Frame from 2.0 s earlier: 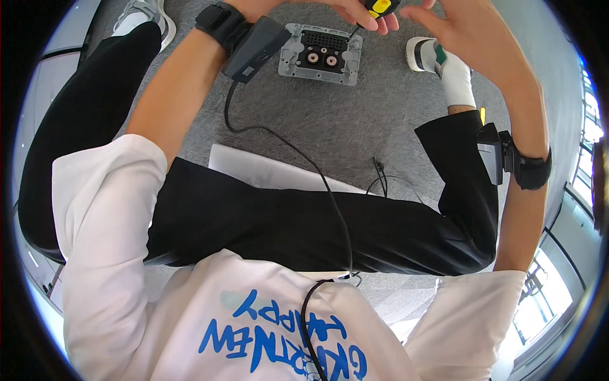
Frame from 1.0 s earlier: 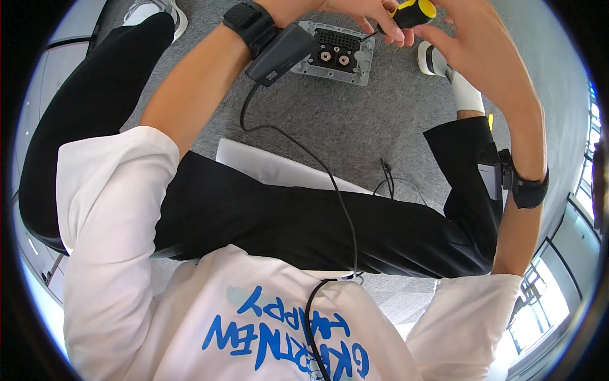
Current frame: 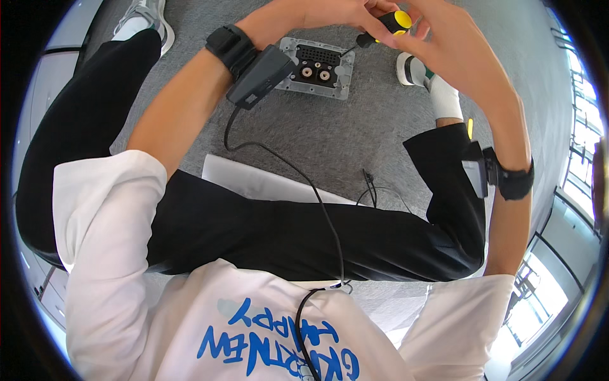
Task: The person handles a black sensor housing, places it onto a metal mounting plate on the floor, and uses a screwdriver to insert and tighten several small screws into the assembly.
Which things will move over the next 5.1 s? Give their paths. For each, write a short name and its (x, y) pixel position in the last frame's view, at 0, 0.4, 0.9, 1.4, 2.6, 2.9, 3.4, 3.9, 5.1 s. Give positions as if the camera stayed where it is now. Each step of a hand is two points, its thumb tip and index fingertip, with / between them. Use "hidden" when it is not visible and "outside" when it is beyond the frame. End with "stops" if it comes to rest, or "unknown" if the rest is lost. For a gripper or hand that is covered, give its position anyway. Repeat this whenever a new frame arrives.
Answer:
black and yellow screwdriver: (383, 28) (385, 29) (383, 31) (379, 34) (386, 38) (380, 44) (386, 48) (385, 41) (385, 42)
left hand: (390, 46)/(405, 39) (387, 53)/(412, 38) (383, 56)/(399, 43) (378, 49)/(402, 40) (381, 51)/(406, 38) (381, 52)/(404, 42) (381, 60)/(409, 51) (381, 62)/(404, 56) (382, 69)/(402, 64)
right hand: (407, 35)/(413, 25) (389, 28)/(412, 24) (407, 26)/(416, 19) (394, 46)/(409, 32) (396, 33)/(400, 13) (406, 45)/(414, 33) (401, 46)/(413, 37) (399, 48)/(411, 33) (414, 48)/(417, 40)

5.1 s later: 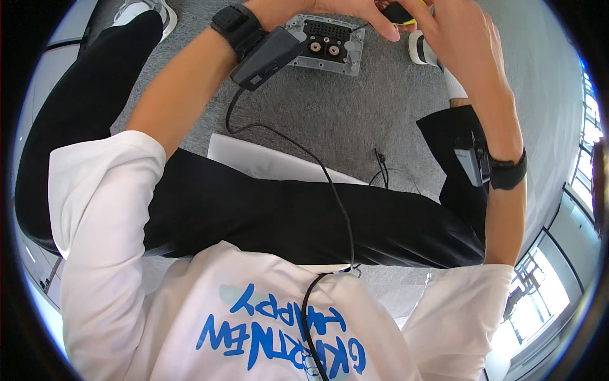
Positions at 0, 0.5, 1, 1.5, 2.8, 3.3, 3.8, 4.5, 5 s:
black and yellow screwdriver: (395, 13) (363, 27) (359, 27) (388, 17) (381, 4) (378, 13) (381, 15) (377, 17) (384, 21)
left hand: (394, 41)/(414, 36) (393, 37)/(406, 29) (374, 33)/(392, 26) (328, 15)/(335, 6) (318, 41)/(318, 21) (304, 49)/(315, 25) (302, 51)/(313, 25) (319, 56)/(323, 27) (322, 57)/(324, 24)
right hand: (427, 20)/(429, 12) (416, 11)/(429, 6) outside (395, 4)/(416, 4) (403, 9)/outside (392, 17)/outside (395, 26)/(383, 7) (400, 14)/(377, 3) (404, 24)/(396, 12)

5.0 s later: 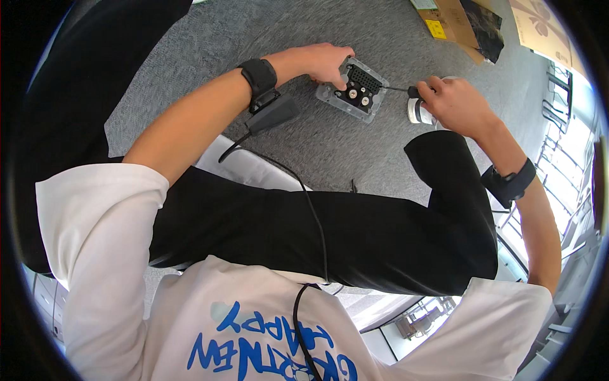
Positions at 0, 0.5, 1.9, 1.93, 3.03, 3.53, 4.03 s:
right hand: (429, 102)/(428, 90) (424, 103)/(429, 90) (421, 96)/(426, 85) (422, 96)/(426, 85) (425, 93)/(425, 78) (412, 98)/(412, 86) (409, 99)/(408, 86)

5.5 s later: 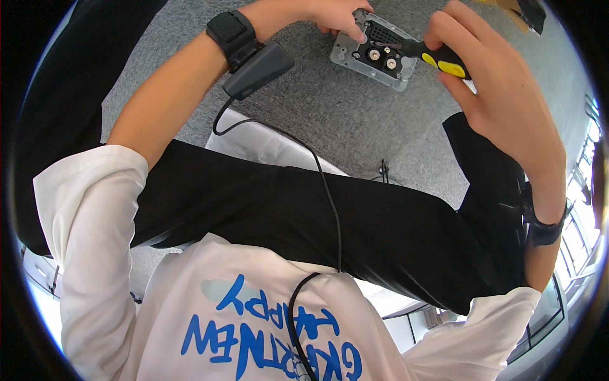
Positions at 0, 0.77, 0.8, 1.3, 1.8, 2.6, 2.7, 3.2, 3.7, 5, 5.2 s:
black and yellow screwdriver: (433, 56) (441, 47) (440, 46) (453, 38) (450, 48) (447, 54) (461, 63) (453, 42) (453, 45) (453, 51) (461, 53)
left hand: (361, 40)/(366, 14) (429, 71)/(441, 62) (433, 73)/(449, 65) (426, 62)/(454, 51) (431, 76)/(445, 60) (435, 75)/(454, 55) (438, 77)/(461, 59) (442, 74)/(462, 51) (438, 70)/(467, 51) (438, 67)/(456, 57) (437, 61)/(452, 49)
right hand: (435, 74)/(444, 51) (448, 49)/(465, 33) (450, 45)/(467, 31) (466, 48)/(475, 32) (466, 71)/(480, 54) (472, 82)/(480, 43) (462, 82)/(472, 44) (446, 57)/(472, 37) (434, 38)/(462, 8) (458, 65)/(480, 47) (460, 61)/(487, 41)

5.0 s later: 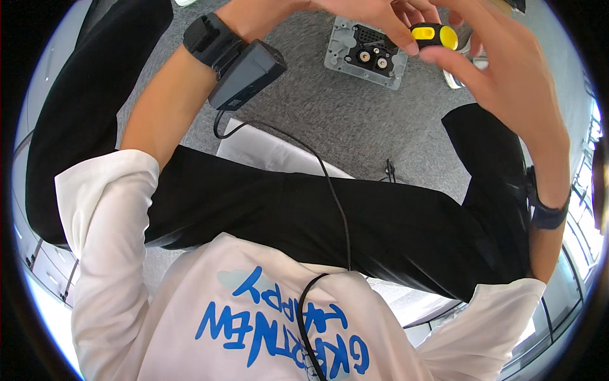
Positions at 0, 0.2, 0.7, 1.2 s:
black and yellow screwdriver: (426, 36) (433, 37) (426, 32) (429, 53)
left hand: (415, 54)/(434, 43) (414, 49)/(431, 37) (419, 64)/(432, 56) (415, 67)/(434, 57)
right hand: (431, 47)/(447, 25) (430, 42)/(450, 17) (447, 62)/(453, 36) (432, 58)/(459, 39)

